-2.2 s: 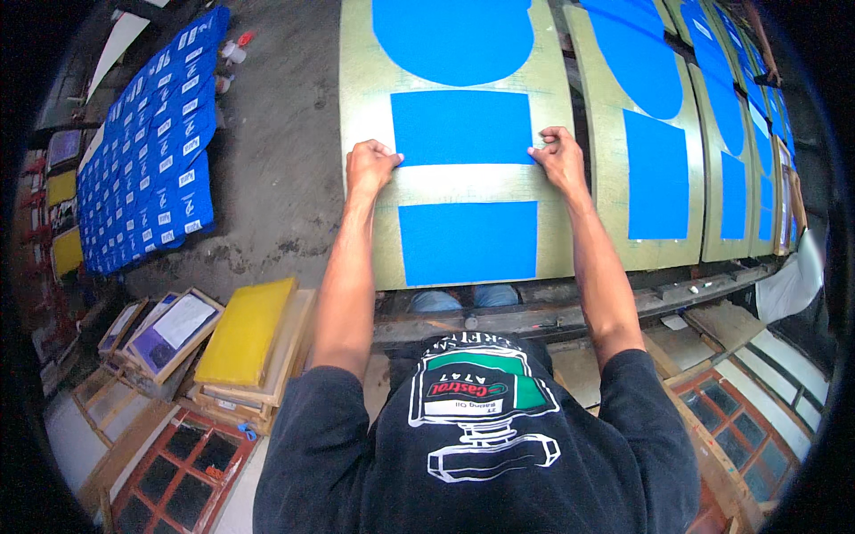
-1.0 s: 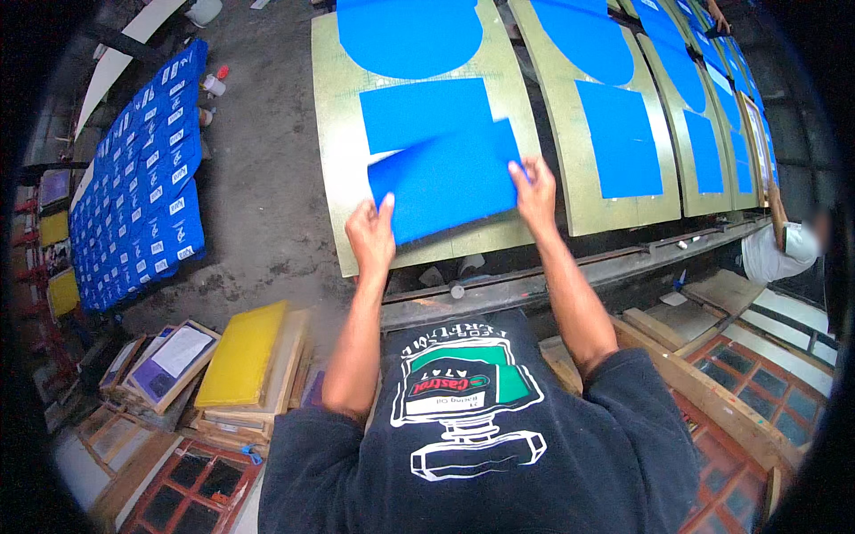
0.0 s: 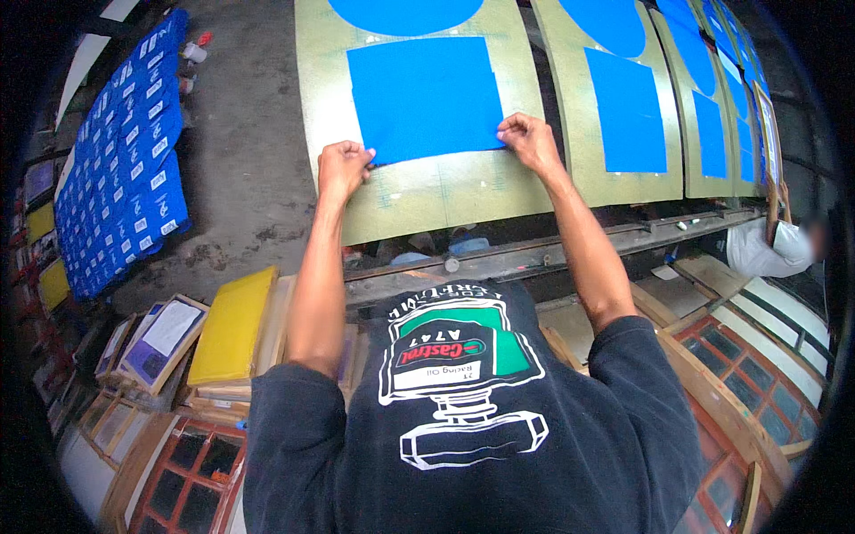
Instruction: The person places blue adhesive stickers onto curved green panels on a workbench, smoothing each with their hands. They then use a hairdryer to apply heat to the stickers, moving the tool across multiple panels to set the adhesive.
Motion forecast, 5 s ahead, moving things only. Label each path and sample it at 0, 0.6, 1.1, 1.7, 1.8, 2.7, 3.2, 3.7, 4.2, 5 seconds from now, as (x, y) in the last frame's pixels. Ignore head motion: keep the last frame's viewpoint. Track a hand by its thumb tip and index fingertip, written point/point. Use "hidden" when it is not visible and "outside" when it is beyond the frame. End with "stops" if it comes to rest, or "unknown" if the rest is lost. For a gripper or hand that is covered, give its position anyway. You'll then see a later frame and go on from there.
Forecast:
blue rectangular sheet: (430, 119) (436, 142) (434, 145) (429, 148) (428, 140) (458, 148) (458, 148) (458, 148) hidden hidden
left hand: (369, 151)/(364, 155) (374, 177)/(369, 182) (375, 179)/(367, 181) (370, 182)/(362, 185) (369, 178)/(362, 181) (227, 228)/(225, 228) (219, 179)/(218, 188) (192, 81)/(193, 89) outside outside
right hand: (500, 134)/(499, 129) (505, 164)/(507, 159) (507, 164)/(510, 155) (499, 166)/(503, 156) (498, 164)/(501, 153) (464, 139)/(493, 122) (402, 40)/(436, 39) outside unknown

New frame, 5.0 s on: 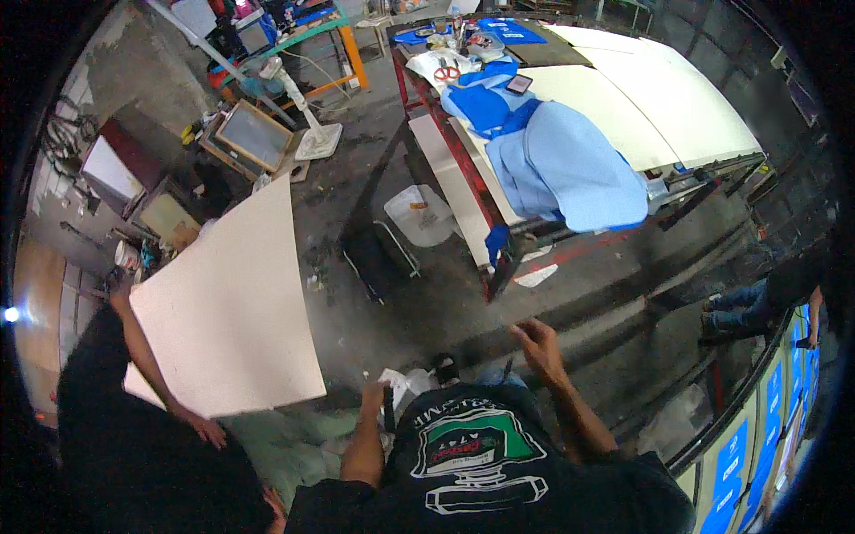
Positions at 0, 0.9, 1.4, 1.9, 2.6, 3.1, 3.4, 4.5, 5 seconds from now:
black marker pen: hidden (458, 61) (458, 61) (459, 65) (452, 65) (449, 66) (446, 67) (458, 55) (421, 55)
left hand: (391, 385)/(390, 384) (395, 162)/(394, 169) (386, 89)/(387, 93) (421, 65)/(422, 71) (393, 73)/(384, 77) (422, 61)/(422, 65) (424, 64)/(422, 67) (419, 57)/(418, 61) (414, 52)/(404, 56)
right hand: (517, 328)/(516, 330) (509, 110)/(510, 117) (471, 79)/(479, 82) (457, 66)/(461, 70) (449, 66)/(448, 70) (442, 64)/(446, 68) (440, 66)/(443, 68) (452, 58)/(456, 62) (420, 68)/(426, 70)

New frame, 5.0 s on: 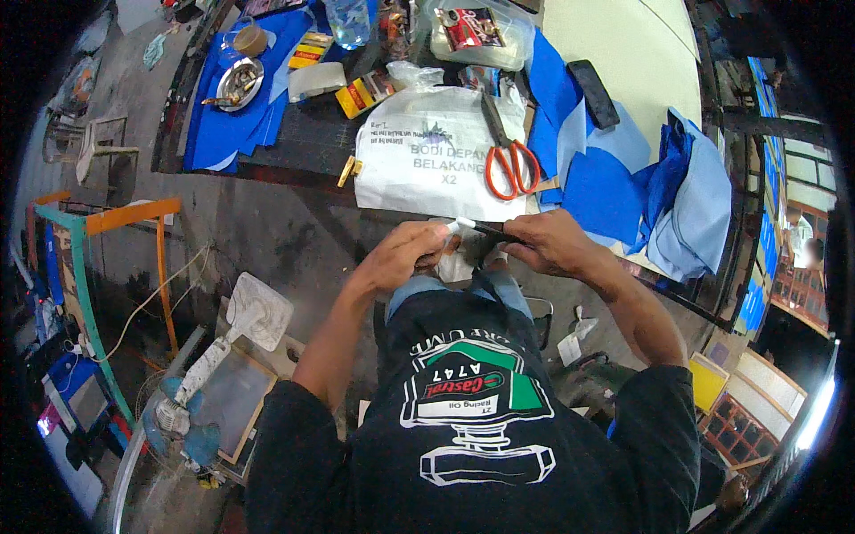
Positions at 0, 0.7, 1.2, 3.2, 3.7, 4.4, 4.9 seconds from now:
black marker pen: (492, 232) (495, 285) (562, 223) (564, 335) hidden hidden hidden
left hand: (442, 228)/(432, 255) (459, 274)/(448, 279) (472, 177)/(444, 142) (626, 316)/(618, 309) (650, 369)/(645, 358) (700, 318)/(696, 312) (681, 296)/(679, 296)
right hand: (509, 251)/(512, 237) (505, 297)/(517, 283) (546, 250)/(555, 256) (560, 343)/(556, 348) (514, 363)/(507, 367) (661, 349)/(652, 350) (604, 360)/(595, 361)

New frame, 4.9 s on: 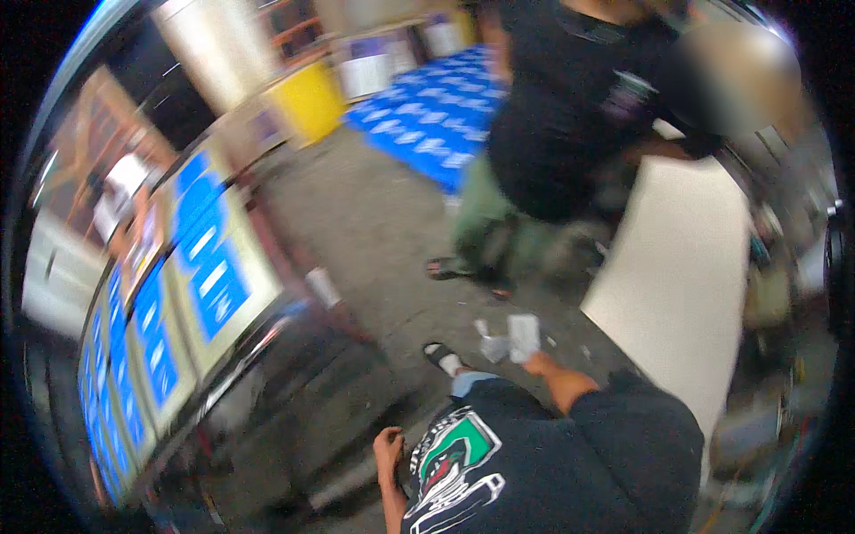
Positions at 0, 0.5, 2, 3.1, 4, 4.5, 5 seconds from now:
left hand: (399, 435)/(397, 429) (417, 449)/(419, 450) (391, 468)/(393, 465) (340, 487)/(345, 489) outside outside outside
right hand: (520, 363)/(528, 364) (426, 304)/(432, 300) (392, 363)/(397, 357) (239, 438)/(245, 436) (144, 502)/(148, 503) outside outside

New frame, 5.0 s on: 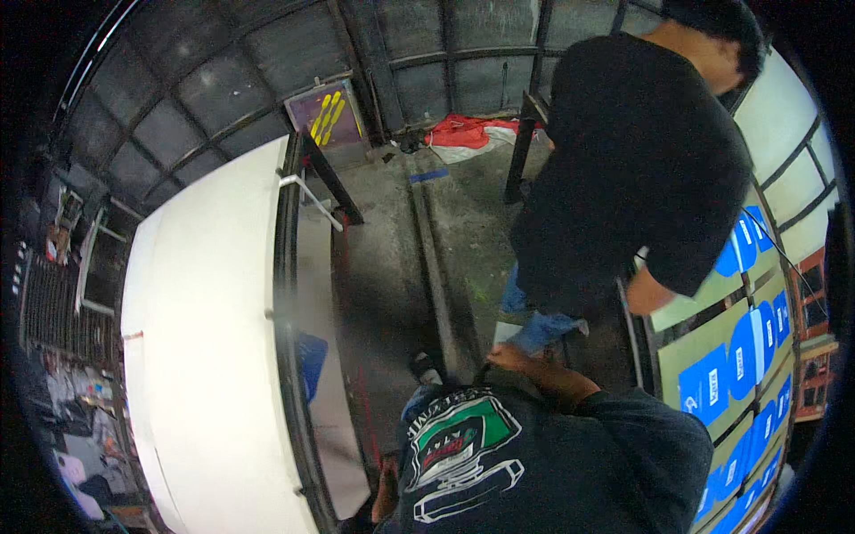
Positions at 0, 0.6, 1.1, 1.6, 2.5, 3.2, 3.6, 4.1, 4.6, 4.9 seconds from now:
black corded hair dryer: (701, 245) (701, 245) (701, 245) (701, 245) (701, 245) (647, 191) (673, 148) (662, 90) (677, 215) (679, 167)
left hand: (401, 445)/(405, 447) (375, 198)/(379, 208) (402, 153)/(400, 157) (519, 86)/(514, 89) (579, 110)/(574, 113) (643, 125)/(652, 156) (651, 83)/(667, 106) (616, 118)/(613, 136) (621, 57)/(620, 60) (601, 60)/(604, 65)
right hand: (487, 359)/(496, 360) (486, 256)/(493, 265) (502, 145)/(498, 160) (548, 98)/(550, 103) (610, 168)/(611, 179) (637, 142)/(655, 140) (638, 103)/(659, 100) (603, 40)/(614, 48) (635, 100)/(633, 106) (654, 116)/(647, 123)

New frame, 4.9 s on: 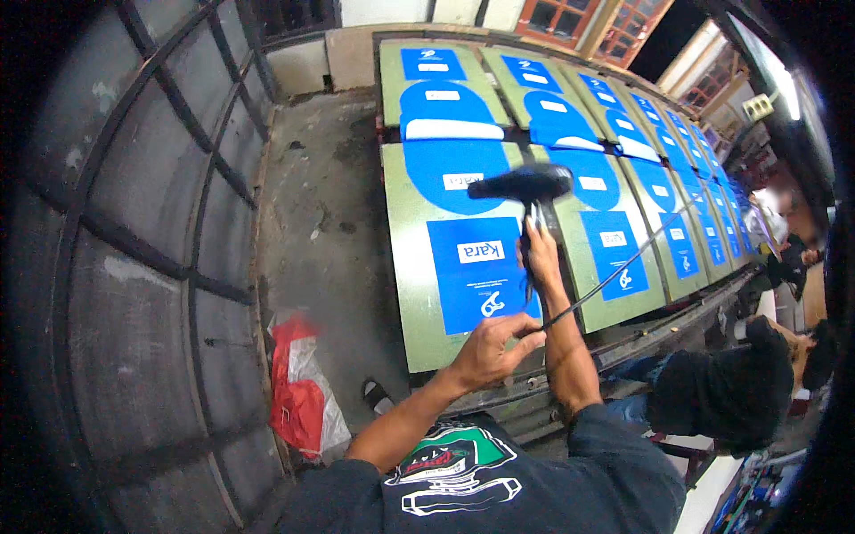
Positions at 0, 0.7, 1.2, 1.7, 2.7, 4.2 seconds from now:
black corded hair dryer: (526, 186) (460, 138) (481, 149) (506, 145) (466, 138) (478, 147)
left hand: (540, 332)/(540, 325) (527, 283)/(522, 277) (542, 305)/(538, 296) (540, 282)/(536, 274) (522, 284)/(518, 275) (537, 283)/(532, 276)
right hand: (527, 219)/(522, 233) (470, 168)/(472, 174) (493, 182)/(494, 188) (511, 171)/(514, 183) (475, 168)/(480, 180) (495, 175)/(498, 182)

